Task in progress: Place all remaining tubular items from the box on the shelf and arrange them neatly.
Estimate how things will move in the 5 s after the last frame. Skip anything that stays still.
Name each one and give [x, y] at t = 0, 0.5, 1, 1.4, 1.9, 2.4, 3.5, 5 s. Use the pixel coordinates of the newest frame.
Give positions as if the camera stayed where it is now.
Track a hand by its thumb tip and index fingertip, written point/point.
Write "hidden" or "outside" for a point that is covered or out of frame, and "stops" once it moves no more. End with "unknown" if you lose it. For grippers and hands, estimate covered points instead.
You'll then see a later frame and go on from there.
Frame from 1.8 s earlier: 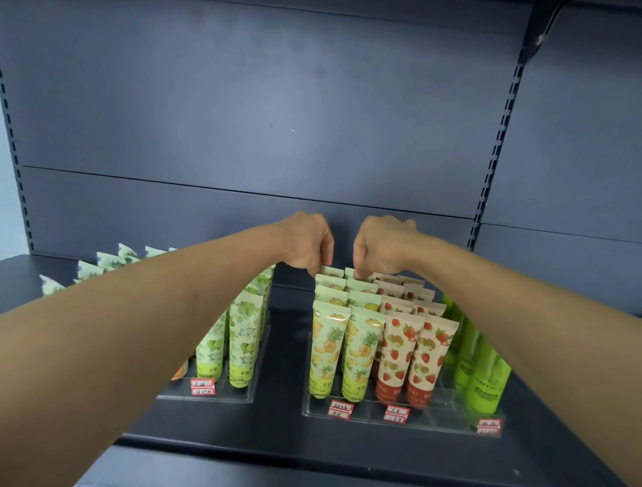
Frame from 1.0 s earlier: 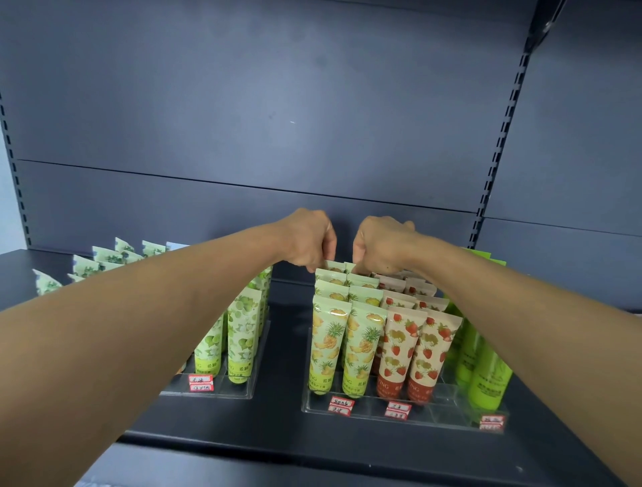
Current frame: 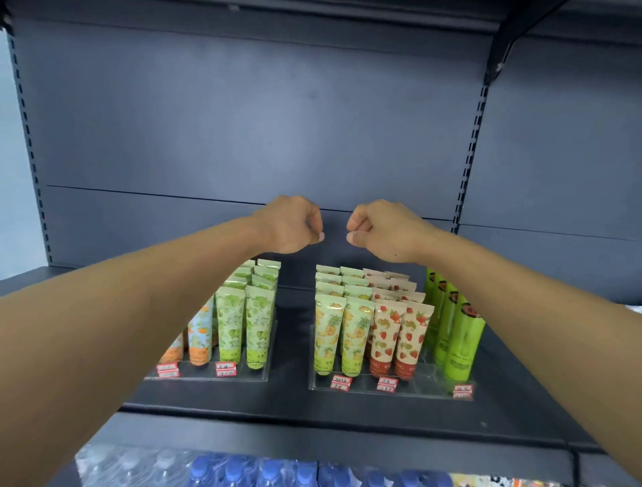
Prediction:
blueberry print hand cream tube: hidden [92, 337] [92, 337] [92, 337] [91, 319] [97, 320] [112, 321] [112, 321]
blueberry print hand cream tube: hidden [135, 331] [135, 331] [135, 331] [133, 323] [146, 322] [141, 323] [141, 323]
left hand: [322, 233]/[321, 234] [195, 282]/[203, 282] [114, 332]/[125, 314] [90, 299]/[95, 270] [117, 314]/[119, 293] [120, 313]/[112, 298] [128, 284]/[131, 278] [124, 285]/[129, 276]
right hand: [347, 232]/[357, 234] [274, 283]/[296, 282] [245, 299]/[247, 277] [161, 289]/[170, 265] [120, 307]/[147, 284] [137, 306]/[162, 286] [142, 275]/[153, 272] [147, 276]/[155, 272]

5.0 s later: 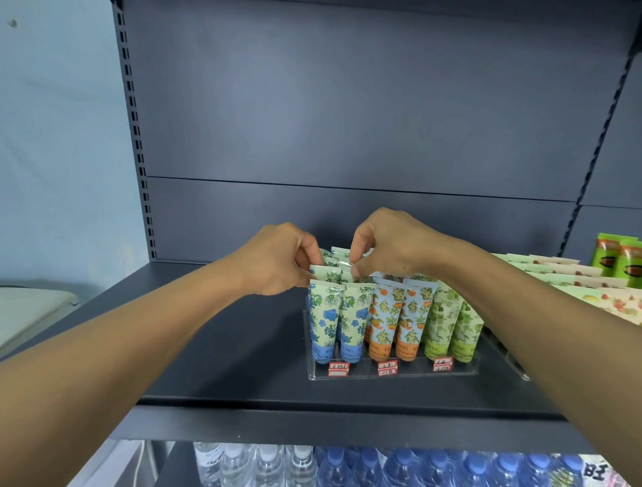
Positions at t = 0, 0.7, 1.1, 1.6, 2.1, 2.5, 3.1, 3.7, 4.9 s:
left hand: [316, 281]/[322, 272] [310, 270]/[319, 268] [309, 269]/[316, 268] [309, 266]/[314, 258] [309, 264]/[313, 261] [307, 263]/[310, 261] [307, 265]/[311, 261] [362, 239]/[364, 235] [368, 257]/[372, 250]
right hand: [347, 272]/[351, 267] [344, 265]/[344, 263] [344, 267]/[343, 261] [340, 261]/[344, 258] [340, 254]/[339, 252] [338, 256]/[338, 256] [337, 258]/[340, 254] [394, 236]/[391, 238] [384, 259]/[386, 254]

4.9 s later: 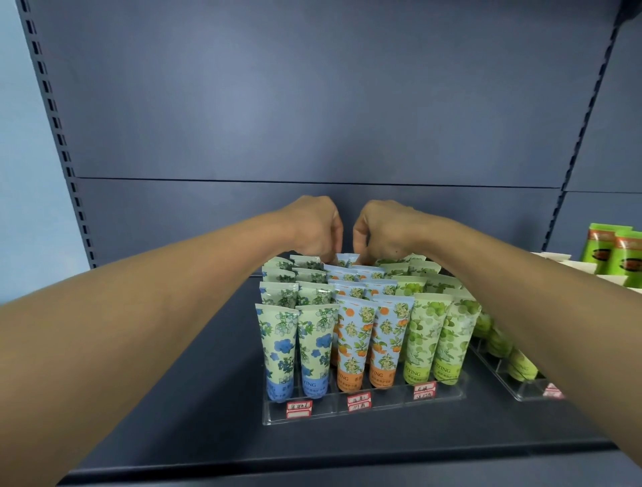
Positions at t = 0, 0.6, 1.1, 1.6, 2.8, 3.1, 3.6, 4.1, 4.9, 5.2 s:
left hand: [336, 264]/[340, 255] [346, 279]/[350, 269] [332, 272]/[347, 271] [341, 277]/[348, 269] [346, 290]/[352, 286] [346, 291]/[354, 287] [374, 300]/[360, 281] [361, 326]/[351, 301] [363, 325]/[354, 298] [352, 323]/[351, 270]
right hand: [354, 265]/[357, 258] [360, 279]/[365, 273] [358, 279]/[364, 274] [359, 273]/[357, 261] [370, 290]/[371, 283] [367, 291]/[366, 277] [378, 299]/[386, 293] [372, 324]/[383, 296] [373, 327]/[380, 295] [400, 315]/[390, 276]

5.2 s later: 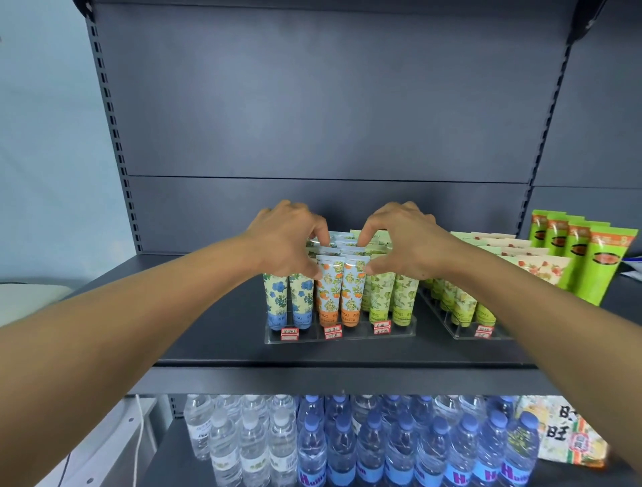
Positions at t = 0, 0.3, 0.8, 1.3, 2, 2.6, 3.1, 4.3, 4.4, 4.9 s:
left hand: [327, 273]/[329, 238] [320, 283]/[322, 236] [294, 324]/[278, 257] [275, 333]/[245, 285] [278, 326]/[269, 307] [276, 321]/[269, 300] [275, 320]/[268, 301] [287, 324]/[265, 303] stops
right hand: [359, 267]/[355, 242] [369, 271]/[361, 240] [370, 295]/[362, 263] [405, 308]/[420, 271] [399, 321]/[413, 300] [400, 324]/[412, 307] [402, 324]/[412, 307] [292, 262]/[293, 248] [291, 269]/[297, 259] [289, 271]/[301, 259]

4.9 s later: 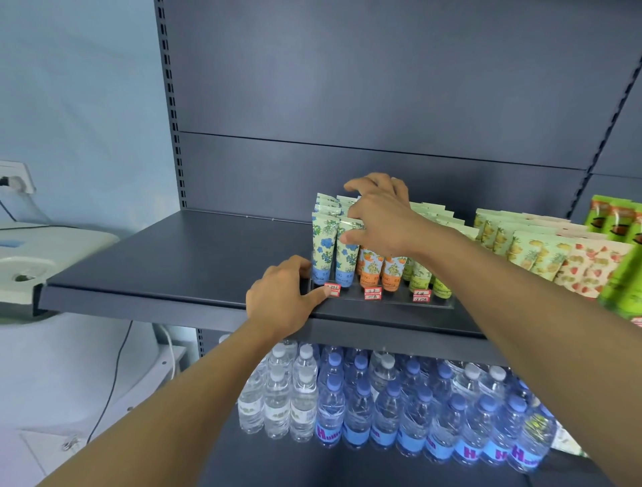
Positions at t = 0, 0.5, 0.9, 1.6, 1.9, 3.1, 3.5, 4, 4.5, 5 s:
left hand: [333, 282]/[311, 261] [333, 282]/[311, 261] [334, 282]/[311, 261] [332, 281]/[309, 260] [334, 281]/[311, 260] [333, 282]/[311, 259] [335, 281]/[312, 259] [331, 284]/[312, 261] [295, 229]/[295, 223] [294, 238]/[295, 226]
right hand: [339, 232]/[349, 222] [340, 232]/[354, 223] [341, 235]/[358, 225] [342, 239]/[357, 223] [341, 241]/[355, 222] [343, 248]/[356, 220] [354, 244]/[359, 211] [366, 183]/[363, 178] [321, 193]/[325, 194] [332, 202]/[332, 201]

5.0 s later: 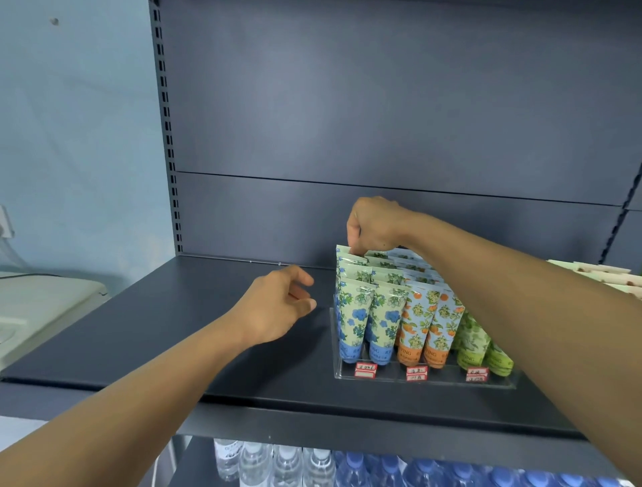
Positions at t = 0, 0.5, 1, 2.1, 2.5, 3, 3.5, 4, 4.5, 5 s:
left hand: [313, 300]/[313, 282] [318, 305]/[317, 286] [319, 308]/[318, 290] [359, 363]/[336, 330] [359, 363]/[338, 332] [360, 363]/[338, 334] [358, 357]/[338, 329] [361, 355]/[341, 327] stops
right hand: [354, 253]/[354, 252] [349, 253]/[354, 250] [360, 227]/[359, 219] [483, 372]/[501, 348] [482, 370]/[499, 354] [483, 370]/[498, 354] [482, 370]/[497, 357] [488, 371]/[501, 349] [493, 375]/[505, 356] [507, 360]/[513, 344]

